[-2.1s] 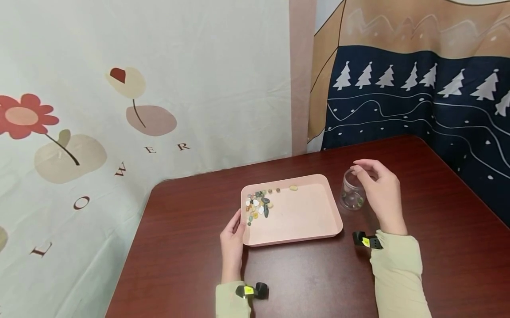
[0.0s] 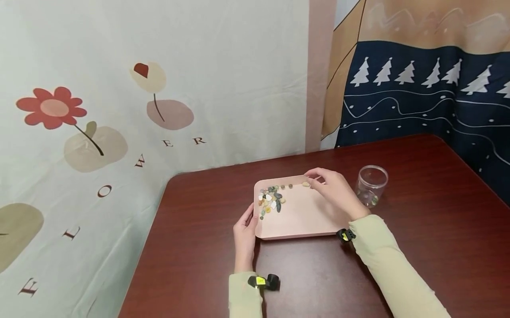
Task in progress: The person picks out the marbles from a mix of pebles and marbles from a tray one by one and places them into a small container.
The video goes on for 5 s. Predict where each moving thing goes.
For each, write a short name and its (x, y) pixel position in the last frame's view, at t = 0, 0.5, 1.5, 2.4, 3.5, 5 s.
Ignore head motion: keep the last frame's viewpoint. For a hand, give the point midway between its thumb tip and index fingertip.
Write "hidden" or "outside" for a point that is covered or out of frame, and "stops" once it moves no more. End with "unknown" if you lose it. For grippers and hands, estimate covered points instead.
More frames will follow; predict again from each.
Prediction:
right hand: (300, 178) (286, 182) (280, 189) (286, 194) (283, 198) (278, 189)

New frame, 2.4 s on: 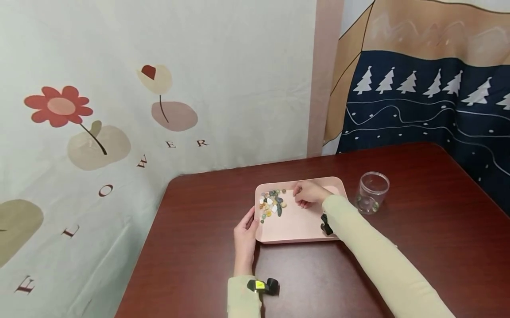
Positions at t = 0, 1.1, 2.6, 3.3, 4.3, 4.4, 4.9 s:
small brownish glass marble: (295, 188) (293, 191) (289, 188) (298, 187) (315, 193) (315, 193) (323, 191)
right hand: (288, 198) (284, 202) (281, 192) (293, 190) (310, 195) (311, 195) (319, 193)

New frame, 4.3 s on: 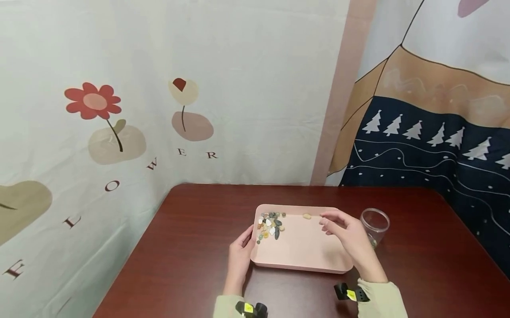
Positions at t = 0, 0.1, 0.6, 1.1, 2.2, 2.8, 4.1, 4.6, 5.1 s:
small brownish glass marble: (321, 216) (321, 215) (329, 215) (345, 211) (376, 210) (383, 212) (381, 213) (380, 213) hidden
right hand: (315, 218) (315, 218) (324, 217) (341, 212) (372, 211) (380, 211) (377, 213) stops

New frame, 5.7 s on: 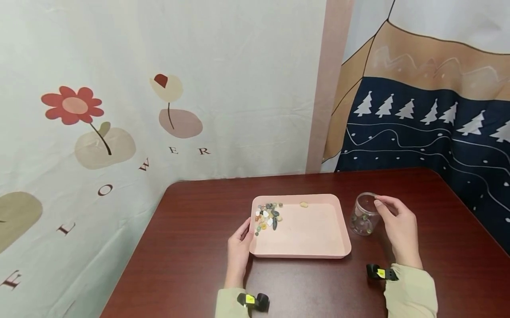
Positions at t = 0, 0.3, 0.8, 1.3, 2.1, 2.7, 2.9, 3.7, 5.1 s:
right hand: (372, 199) (376, 196) (378, 191) (339, 197) (292, 196) (278, 195) (278, 197) (275, 205) (275, 212)

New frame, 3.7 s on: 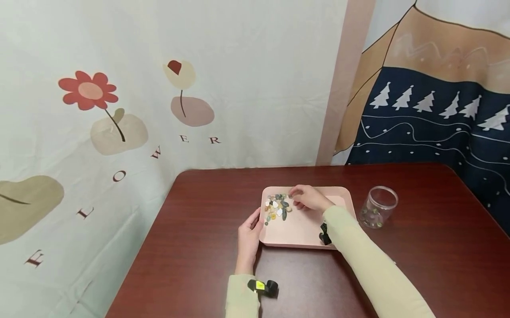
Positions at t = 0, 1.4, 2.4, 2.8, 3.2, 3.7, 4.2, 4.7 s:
small brownish glass marble: (290, 196) (290, 196) (300, 191) (302, 188) (304, 190) (306, 196) (311, 198) (320, 197)
right hand: (285, 197) (285, 203) (292, 193) (294, 190) (297, 193) (298, 198) (304, 199) (315, 198)

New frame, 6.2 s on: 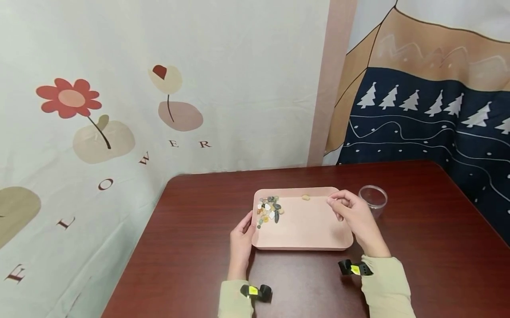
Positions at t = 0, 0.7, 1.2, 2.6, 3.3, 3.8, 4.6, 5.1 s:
small brownish glass marble: (330, 198) (344, 189) (357, 187) (388, 186) (383, 189) (380, 190) hidden hidden
right hand: (323, 200) (339, 191) (351, 187) (384, 187) (378, 188) stops

